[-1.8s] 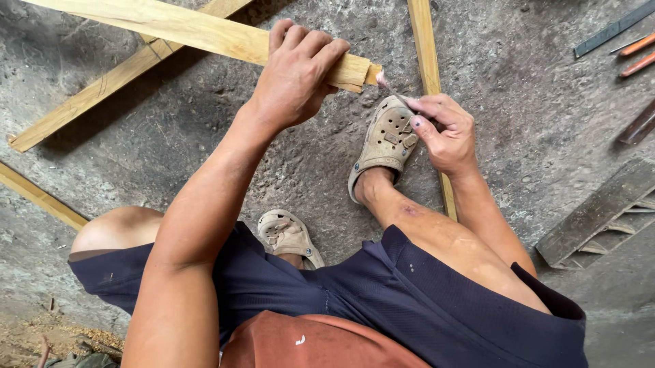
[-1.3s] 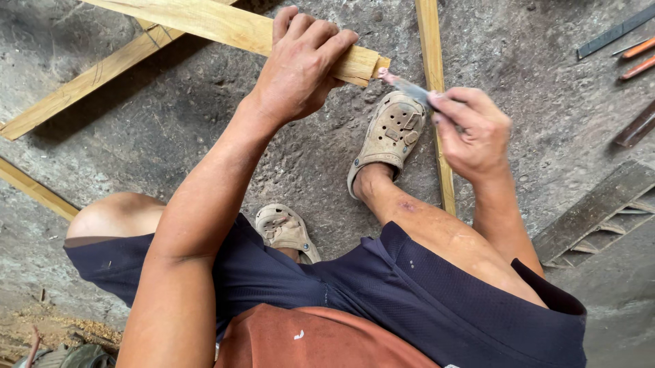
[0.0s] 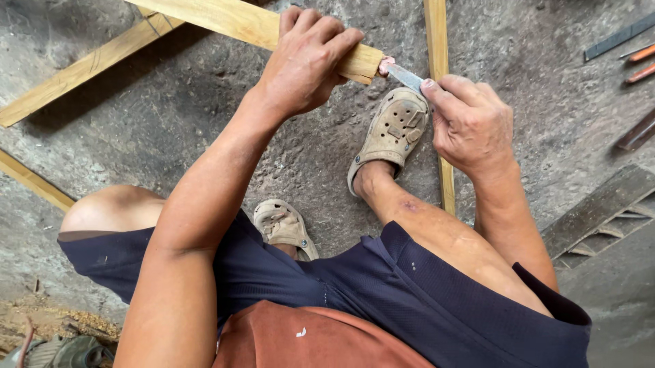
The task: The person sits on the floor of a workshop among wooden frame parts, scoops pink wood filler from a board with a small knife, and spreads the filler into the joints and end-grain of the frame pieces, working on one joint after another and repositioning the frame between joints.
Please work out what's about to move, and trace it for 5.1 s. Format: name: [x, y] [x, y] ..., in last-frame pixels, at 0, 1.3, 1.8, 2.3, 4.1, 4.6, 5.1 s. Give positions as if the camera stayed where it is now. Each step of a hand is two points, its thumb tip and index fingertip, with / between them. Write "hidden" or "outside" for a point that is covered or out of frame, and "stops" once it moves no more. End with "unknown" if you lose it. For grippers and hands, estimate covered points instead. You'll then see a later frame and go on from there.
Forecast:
small putty knife: [418, 84] [472, 69] [470, 70] [472, 81] hidden [482, 104] [479, 105]
wide wooden plank with tenon: [215, 12] outside outside outside outside outside outside
left hand: [341, 74]/[358, 36] [414, 26]/outside [433, 16]/outside [428, 31]/outside [420, 56]/[410, 45] [416, 59]/[404, 44] [411, 58]/[401, 43]
right hand: [437, 104]/[427, 84] [479, 99]/[479, 71] [455, 112]/[466, 76] [467, 107]/[474, 71] unknown

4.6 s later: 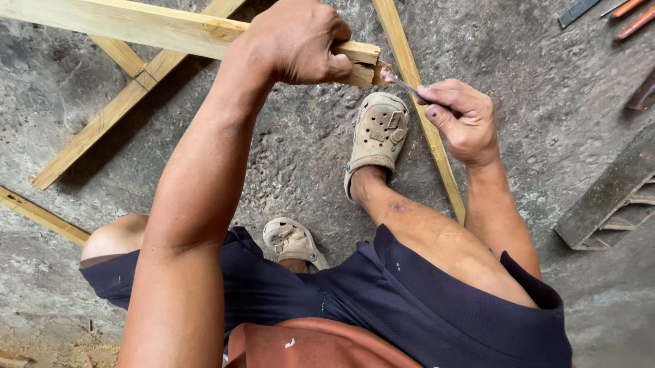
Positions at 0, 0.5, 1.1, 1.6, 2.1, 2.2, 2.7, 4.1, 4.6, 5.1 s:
small putty knife: [420, 94] [413, 96] [410, 87] [414, 91] [410, 89] [407, 90] [408, 77] [416, 75] [387, 75] [397, 76]
wide wooden plank with tenon: [154, 26] [155, 25] [156, 31] [154, 31] [151, 29] [156, 29] outside hidden [152, 2] outside
left hand: [340, 65]/[329, 53] [337, 64]/[328, 53] [337, 66]/[330, 53] [334, 67]/[329, 55] [334, 65]/[329, 55] [336, 65]/[331, 53] [346, 16]/[335, 15] unknown
right hand: [424, 107]/[420, 90] [438, 117]/[433, 97] [437, 106]/[428, 90] [439, 107]/[433, 91] [436, 107]/[428, 88] [434, 110]/[425, 92] [424, 112]/[420, 82] [414, 110]/[418, 68] [382, 104]/[392, 55] [400, 101]/[402, 54]

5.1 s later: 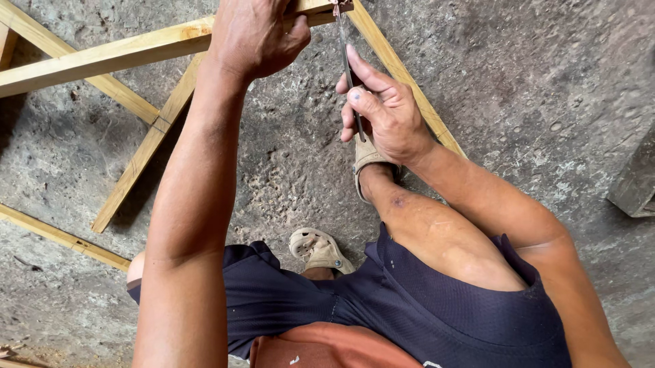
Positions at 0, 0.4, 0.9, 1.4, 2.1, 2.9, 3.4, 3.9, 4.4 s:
small putty knife: [348, 72] [413, 55] [358, 64] [366, 63] [370, 31] [549, 217] outside outside outside
wide wooden plank with tenon: [118, 55] [113, 59] [114, 62] [123, 66] [161, 69] [135, 85] [380, 222] [614, 352] [554, 333]
left hand: [292, 17]/[284, 13] [303, 34]/[295, 29] [301, 40]/[295, 33] [298, 48]/[293, 44] [270, 63]/[271, 42] [101, 102]/[112, 70] unknown
right hand: [356, 95]/[350, 49] [420, 70]/[411, 33] [372, 86]/[357, 65] [389, 74]/[380, 59] [382, 51]/[375, 42] [537, 232]/[543, 222] outside outside [525, 365]/[536, 367]

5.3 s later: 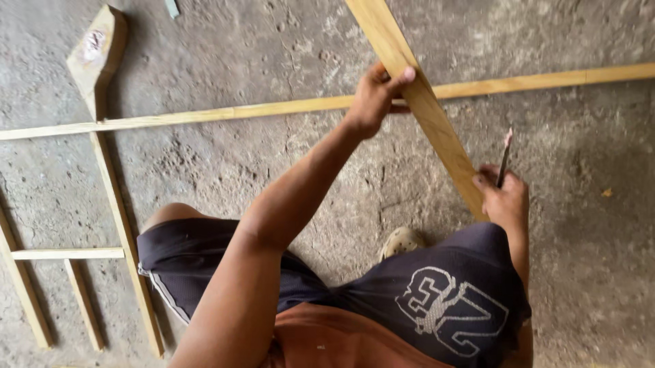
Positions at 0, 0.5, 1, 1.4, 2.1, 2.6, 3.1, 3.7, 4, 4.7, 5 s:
small putty knife: [504, 164] [483, 181] [495, 178] [499, 155] [493, 154] [477, 166] [510, 158] outside outside outside [561, 176]
wide wooden plank with tenon: [409, 82] [393, 88] [436, 117] [450, 127] [395, 84] [365, 84] [558, 138] outside outside outside [563, 57]
left hand: [411, 70]/[410, 68] [421, 110]/[414, 109] [433, 110]/[420, 98] [410, 86]/[408, 82] [410, 82]/[406, 67] [407, 114]/[422, 85] [400, 120]/[405, 113] [402, 149]/[406, 136] [395, 150]/[399, 140] [402, 117]/[405, 119] [348, 195]/[355, 200]
right hand: [476, 178]/[480, 170] [450, 200]/[473, 175] [479, 201]/[474, 194] [491, 181]/[483, 172] [468, 179]/[470, 166] [449, 180]/[480, 145] [502, 167]/[527, 152] outside outside outside [530, 175]/[543, 168]

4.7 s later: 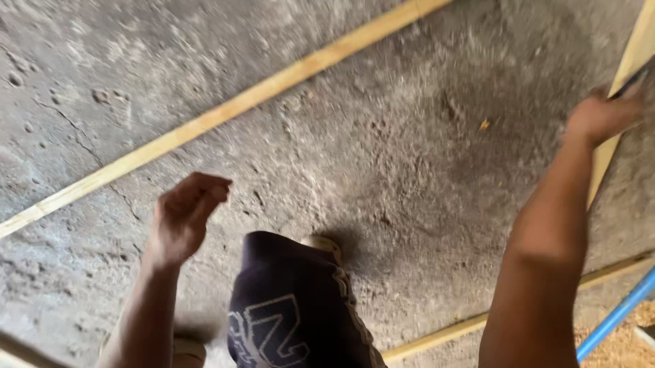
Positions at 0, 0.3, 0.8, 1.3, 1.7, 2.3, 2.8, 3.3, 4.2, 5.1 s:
small putty knife: [632, 80] [441, 150] [199, 187] outside outside outside outside outside outside outside
wide wooden plank with tenon: [629, 72] outside hidden hidden hidden hidden hidden hidden hidden hidden
wooden cross rail with pencil marks: [23, 360] [23, 360] [23, 360] outside [41, 355] [30, 336] [24, 340] [48, 336] [36, 327] [52, 348]
long narrow wooden stile: [154, 150] [154, 150] [154, 150] [154, 150] [154, 150] [154, 150] outside outside outside outside
left hand: [221, 189]/[229, 183] outside unknown
right hand: [622, 62]/outside [412, 157]/[423, 143] [229, 232]/[238, 213] outside outside outside outside outside outside outside

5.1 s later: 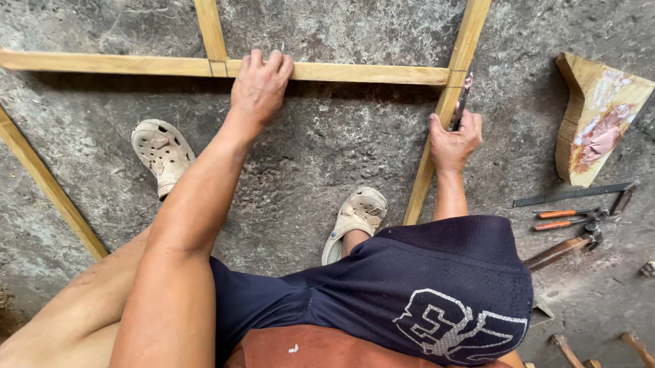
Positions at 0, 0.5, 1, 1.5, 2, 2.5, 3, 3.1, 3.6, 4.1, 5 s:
small putty knife: [462, 102] [469, 92] [400, 119] [461, 106] [481, 62] [527, 136] hidden hidden hidden outside [568, 171]
wooden cross rail with pencil marks: [235, 68] [251, 65] [236, 65] [258, 73] [281, 70] [279, 57] [266, 59] [266, 59] [260, 58] [265, 62] [265, 62]
wooden centre rail with tenon: [210, 28] [210, 28] [210, 28] [210, 28] [210, 28] [210, 28] [210, 28] [210, 28] [210, 28] outside outside
long narrow wooden stile: [461, 61] [483, 41] [481, 33] stops
left hand: [279, 78]/[283, 64] [290, 78]/[281, 59] [223, 34]/[202, 31] [229, 45]/[209, 42] [284, 122]/[273, 81] [277, 114]/[287, 60] [224, 79]/[224, 68] [223, 76]/[222, 67] [213, 83]/[219, 66] [236, 34]/outside [224, 63]/[191, 43]
right hand: [435, 117]/[451, 110] [440, 103]/[461, 83] [393, 128]/[403, 111] [450, 111]/[454, 114] [454, 80]/[474, 55] [501, 194]/[479, 145] [480, 286]/[481, 243] [403, 258]/[400, 223] [527, 266]/[528, 231] outside [538, 180]/[542, 166]

